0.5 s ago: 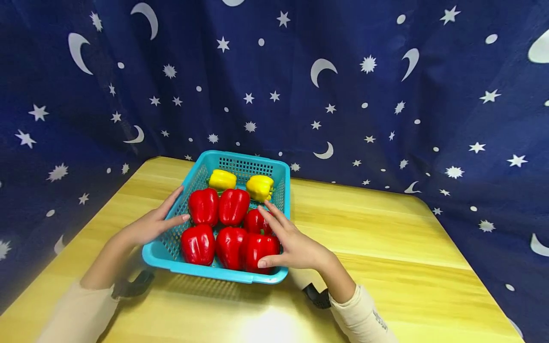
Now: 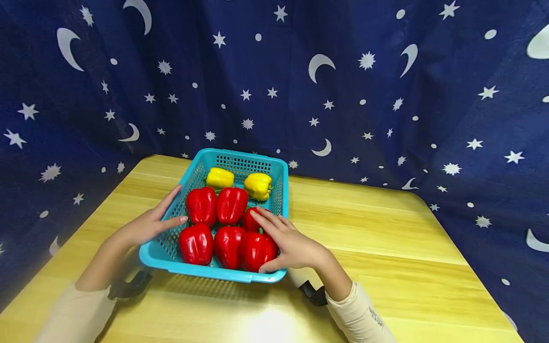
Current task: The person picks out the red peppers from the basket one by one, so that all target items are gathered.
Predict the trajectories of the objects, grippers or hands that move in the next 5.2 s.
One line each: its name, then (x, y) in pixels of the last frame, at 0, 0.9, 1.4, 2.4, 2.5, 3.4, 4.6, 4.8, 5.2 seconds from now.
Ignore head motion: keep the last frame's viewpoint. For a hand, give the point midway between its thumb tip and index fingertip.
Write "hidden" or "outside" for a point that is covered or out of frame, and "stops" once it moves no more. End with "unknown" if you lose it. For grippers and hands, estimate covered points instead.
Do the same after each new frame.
red bell pepper: (258, 252) (260, 241) (260, 240) (269, 221) (277, 216) (310, 199) (307, 211) stops
right hand: (259, 243) (261, 239) (261, 241) (272, 218) (278, 213) (309, 201) (307, 213) stops

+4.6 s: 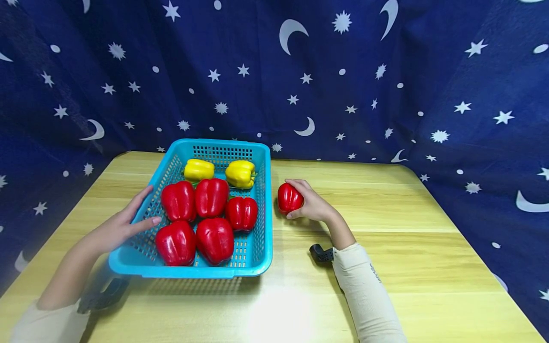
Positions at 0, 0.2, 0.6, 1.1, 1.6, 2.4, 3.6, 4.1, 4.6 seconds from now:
right hand: (292, 199) (293, 199) (296, 199) (299, 194) (296, 185) (257, 184) (238, 212) stops

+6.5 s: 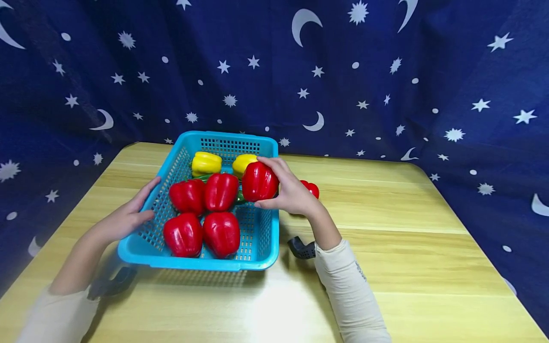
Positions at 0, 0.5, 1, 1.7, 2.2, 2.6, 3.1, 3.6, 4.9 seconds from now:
red bell pepper: (260, 182) (276, 180) (301, 182) (330, 182) (338, 189) (340, 192) (340, 197) stops
right hand: (261, 182) (278, 180) (303, 181) (335, 183) (343, 188) (344, 192) (345, 197) stops

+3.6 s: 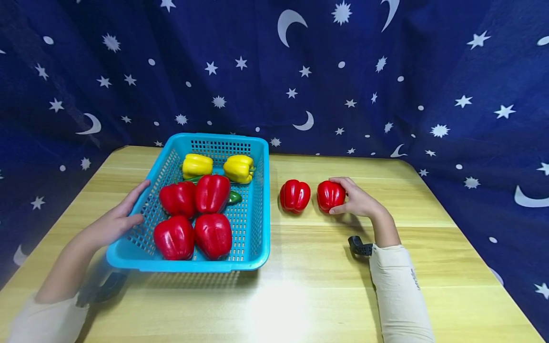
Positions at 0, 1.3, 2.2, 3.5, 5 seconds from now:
right hand: (338, 196) (337, 195) (327, 184) (228, 209) (212, 232)

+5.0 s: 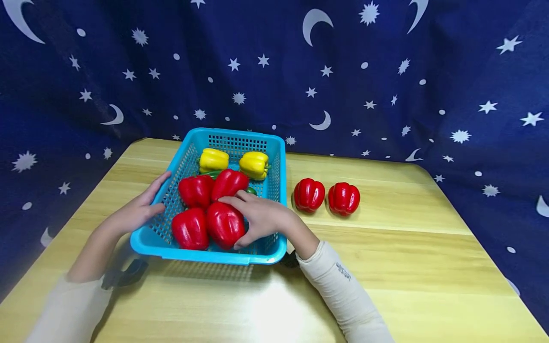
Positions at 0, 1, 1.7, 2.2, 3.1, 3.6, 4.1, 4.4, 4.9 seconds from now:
red bell pepper: (226, 224) (267, 189) (312, 185) (349, 184) (380, 188) (384, 196) (381, 202) stops
right hand: (230, 226) (276, 190) (321, 186) (360, 185) (393, 189) (396, 196) (393, 203) stops

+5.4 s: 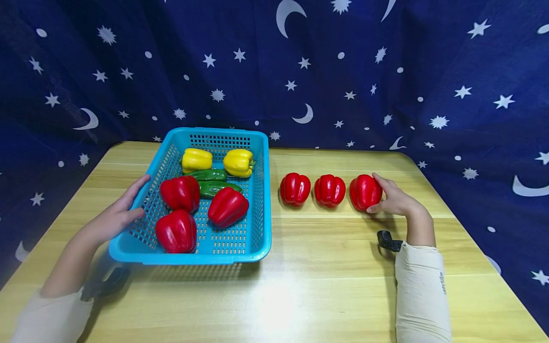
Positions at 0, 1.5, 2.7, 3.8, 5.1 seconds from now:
red bell pepper: (227, 208) (227, 208) (227, 208) (207, 216) (208, 213)
right hand: (378, 192) (338, 173) (246, 180) (209, 217) (207, 214)

